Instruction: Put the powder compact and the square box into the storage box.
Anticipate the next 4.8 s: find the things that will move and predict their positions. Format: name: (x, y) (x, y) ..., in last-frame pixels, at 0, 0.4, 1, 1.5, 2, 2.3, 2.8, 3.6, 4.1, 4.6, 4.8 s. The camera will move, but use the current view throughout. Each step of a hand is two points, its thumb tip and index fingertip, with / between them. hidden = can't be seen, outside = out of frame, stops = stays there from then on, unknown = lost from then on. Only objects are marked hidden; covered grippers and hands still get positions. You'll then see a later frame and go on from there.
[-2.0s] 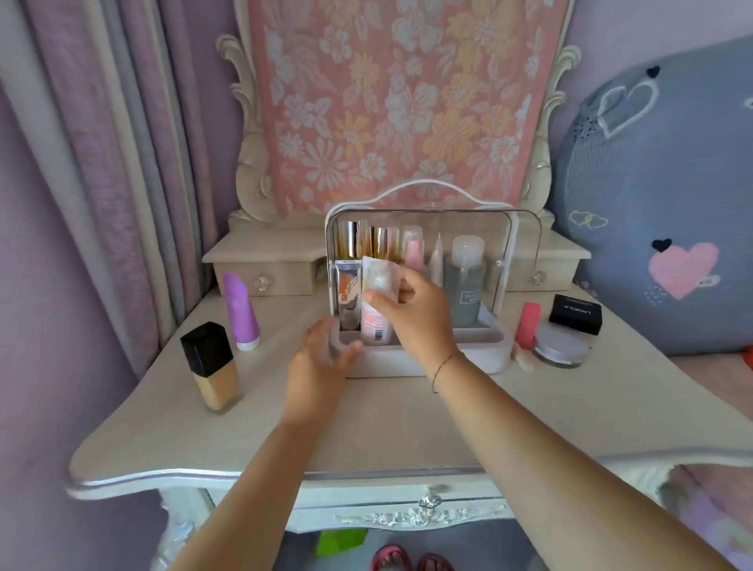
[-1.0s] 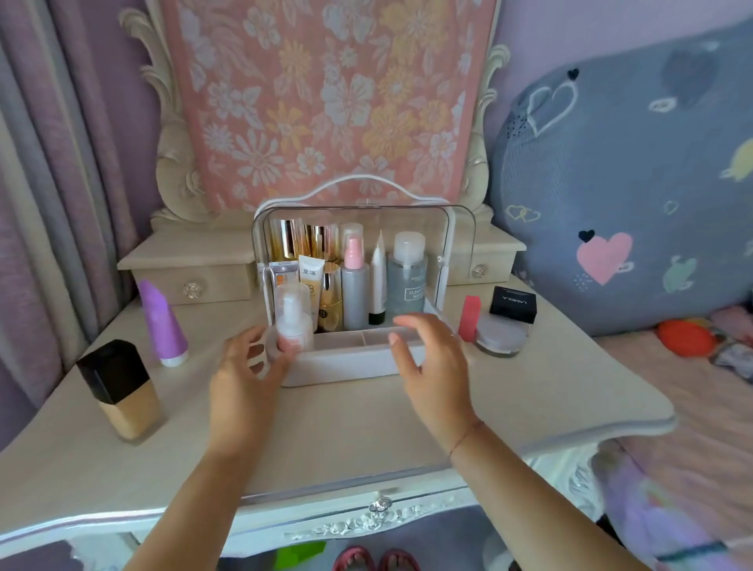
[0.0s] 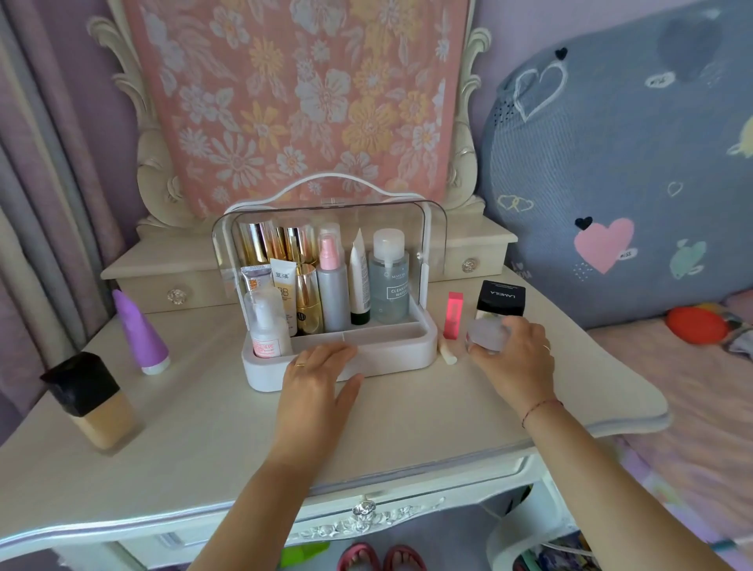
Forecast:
round gray powder compact: (489, 333) (493, 333) (492, 317) (395, 298) (384, 302) (386, 310) (380, 310) stops
left hand: (355, 376)/(354, 349) (355, 376)/(353, 350) (356, 377)/(353, 351) (374, 319)/(371, 294) (365, 312)/(371, 286) (362, 317)/(375, 303) (351, 321)/(366, 300) (353, 336)/(358, 301) (342, 350)/(356, 321) stops
right hand: (471, 342)/(499, 323) (474, 345)/(502, 314) (464, 335)/(514, 293) (377, 316)/(408, 268) (407, 314)/(405, 269) (410, 322)/(406, 284) (415, 323)/(411, 290) (473, 323)/(462, 315) (349, 239)/(370, 238) (380, 239)/(369, 241) (381, 234)/(368, 235)

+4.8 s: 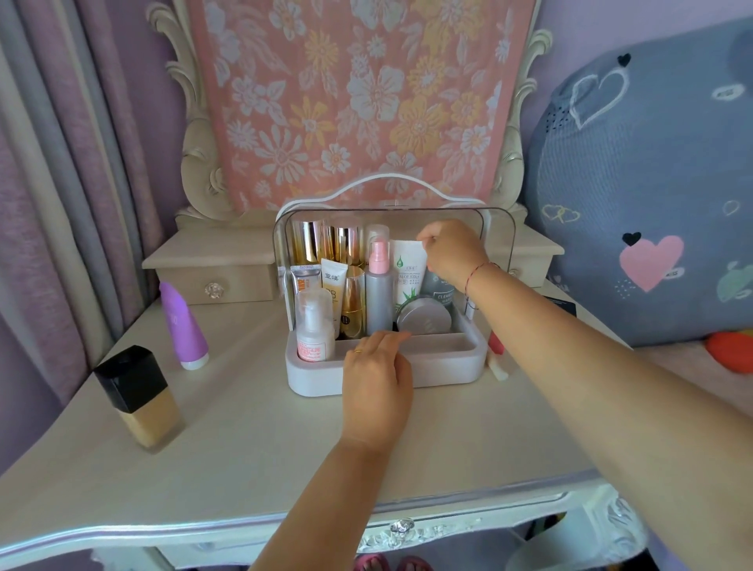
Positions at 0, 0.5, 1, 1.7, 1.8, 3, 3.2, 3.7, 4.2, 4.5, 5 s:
white tube with green leaf print: (408, 273) (406, 273) (406, 273) (406, 273) (406, 273) (406, 273) (406, 273) (406, 273) (406, 273) (406, 273) (406, 256)
foundation bottle with black cap: (139, 397) (139, 397) (139, 397) (139, 397) (139, 397) (139, 397) (141, 397) (329, 367) (411, 289) (406, 295) (408, 303)
left hand: (390, 354)/(409, 332) (391, 355)/(405, 334) (399, 343)/(401, 328) (397, 344)/(406, 312) (394, 349)/(403, 321) (112, 409)/(107, 376) (100, 401)/(141, 387) (267, 402)/(293, 386) (377, 340)/(385, 306) (373, 340)/(387, 318) (414, 320)/(393, 313)
right hand: (432, 239)/(416, 239) (434, 238)/(420, 232) (505, 351)/(486, 346) (519, 365)/(503, 361) (519, 365)/(505, 360) (183, 417)/(200, 378) (125, 412)/(166, 356) (313, 377)/(338, 320) (396, 286)/(428, 252) (394, 291)/(417, 252) (416, 250)/(416, 261)

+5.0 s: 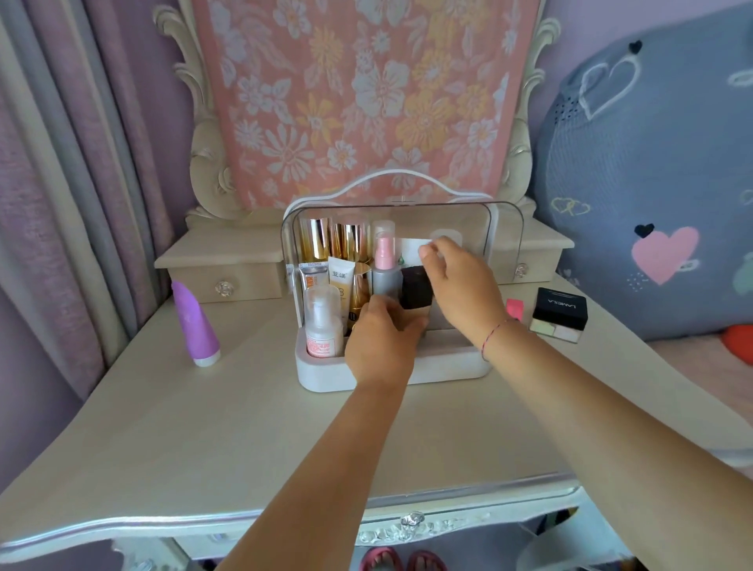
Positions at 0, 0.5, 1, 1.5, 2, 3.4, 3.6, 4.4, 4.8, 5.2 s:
square box with black lid: (559, 314) (559, 314) (559, 314) (559, 314) (559, 314) (559, 314) (559, 314) (559, 312) (569, 336) (537, 356)
left hand: (421, 315)/(401, 309) (418, 316)/(398, 307) (417, 315)/(398, 304) (417, 316)/(397, 303) (420, 308)/(405, 300) (389, 336)/(399, 301) (389, 336)/(400, 301) (340, 391)/(354, 363) (340, 391)/(353, 362) (488, 366)/(488, 349)
right hand: (423, 246)/(423, 257) (429, 239)/(443, 255) (418, 221)/(430, 230) (429, 256)/(405, 220) (411, 272)/(406, 268) (406, 285)/(409, 265) (416, 286)/(414, 262) (544, 326)/(569, 278) (560, 347)/(571, 319) (528, 399)/(545, 329)

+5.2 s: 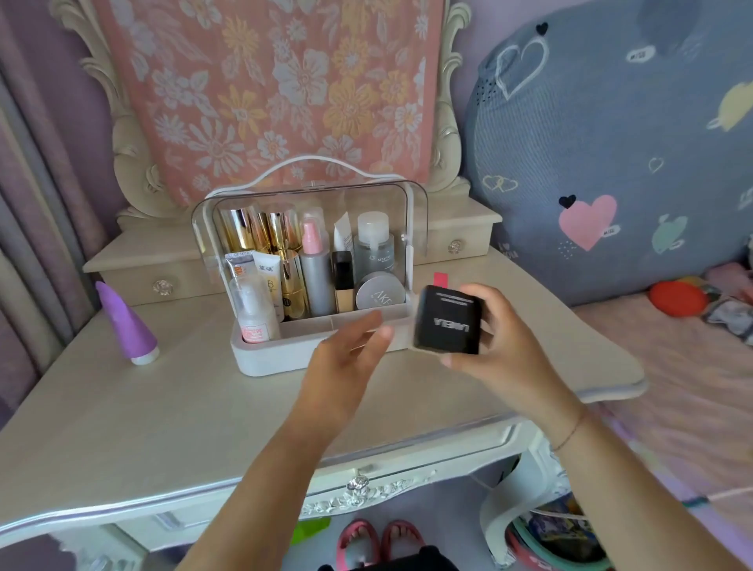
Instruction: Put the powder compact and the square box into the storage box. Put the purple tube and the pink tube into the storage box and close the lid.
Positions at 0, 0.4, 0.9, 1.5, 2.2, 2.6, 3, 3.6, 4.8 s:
square box with black lid: (448, 320) (384, 278) (384, 299) (379, 305) stops
purple tube: (128, 324) (128, 324) (128, 324) (128, 324) (128, 324) (128, 320) (191, 362) (306, 296) (298, 298)
left hand: (395, 331)/(399, 317) (375, 292)/(362, 260) (374, 312)/(362, 290) (354, 320)/(348, 288) (117, 344)/(89, 335) (128, 344)/(133, 317) (189, 382)/(183, 364) (257, 320)/(233, 305) (315, 338)/(306, 315)
right hand: (443, 359)/(453, 294) (395, 303)/(409, 252) (405, 307)/(405, 281) (449, 300)/(445, 286) (192, 367)/(192, 346) (134, 339)/(140, 323) (196, 375)/(207, 367) (311, 303)/(320, 296) (450, 295)/(458, 280)

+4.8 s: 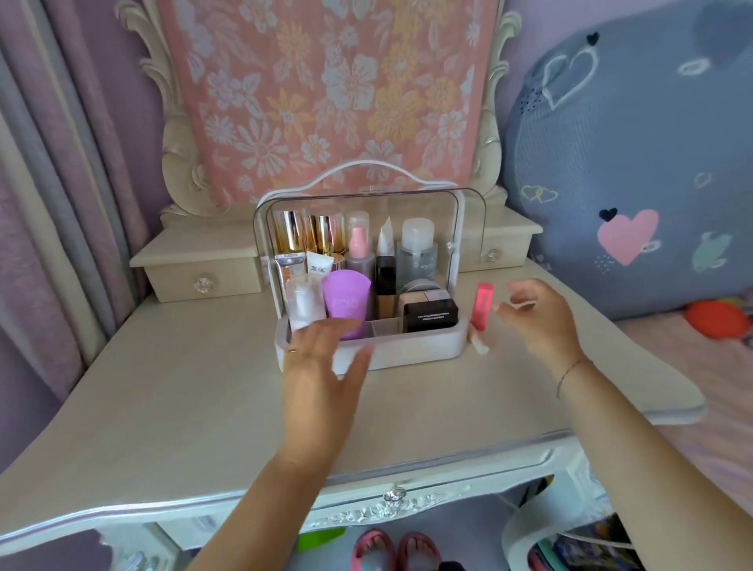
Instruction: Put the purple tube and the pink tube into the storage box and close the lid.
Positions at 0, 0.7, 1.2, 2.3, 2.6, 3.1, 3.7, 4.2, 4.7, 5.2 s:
pink rectangular tube: (481, 306) (453, 284) (391, 312) stops
slim beige cosmetic stick: (478, 341) (478, 341) hidden (485, 344) (507, 329) (385, 268) (380, 284) (382, 295) stops
left hand: (366, 345)/(359, 320) (369, 370)/(381, 343) (359, 377)/(362, 344) (356, 377)/(363, 345) (357, 375)/(362, 344) (357, 377)/(364, 346) (356, 375)/(365, 344) (356, 375)/(363, 344) (355, 375)/(363, 345) (357, 369)/(366, 341)
right hand: (496, 306)/(503, 291) (452, 273)/(446, 255) (387, 310)/(383, 297) (473, 334)/(484, 333) (509, 339)/(519, 343) (383, 258)/(386, 252) (374, 282)/(386, 279) (375, 294)/(393, 295) (379, 282)/(395, 292) (391, 276)/(402, 278)

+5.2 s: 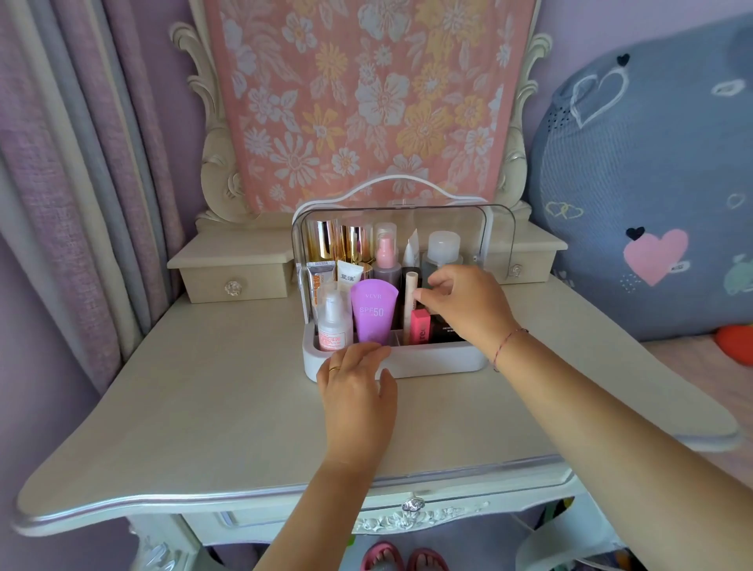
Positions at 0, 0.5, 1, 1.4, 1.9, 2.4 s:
white storage box with clear lid: (394, 291) (395, 292) (394, 293) (393, 292) (383, 290) (307, 286)
left hand: (381, 377)/(391, 350) (291, 220)/(300, 207) (306, 317)/(303, 309) (334, 337)/(309, 321) (313, 334)/(303, 324) (225, 331)/(230, 312)
right hand: (418, 287)/(428, 289) (522, 220)/(505, 215) (493, 318)/(495, 298) (470, 336)/(480, 307) (458, 336)/(465, 303) (380, 334)/(385, 302)

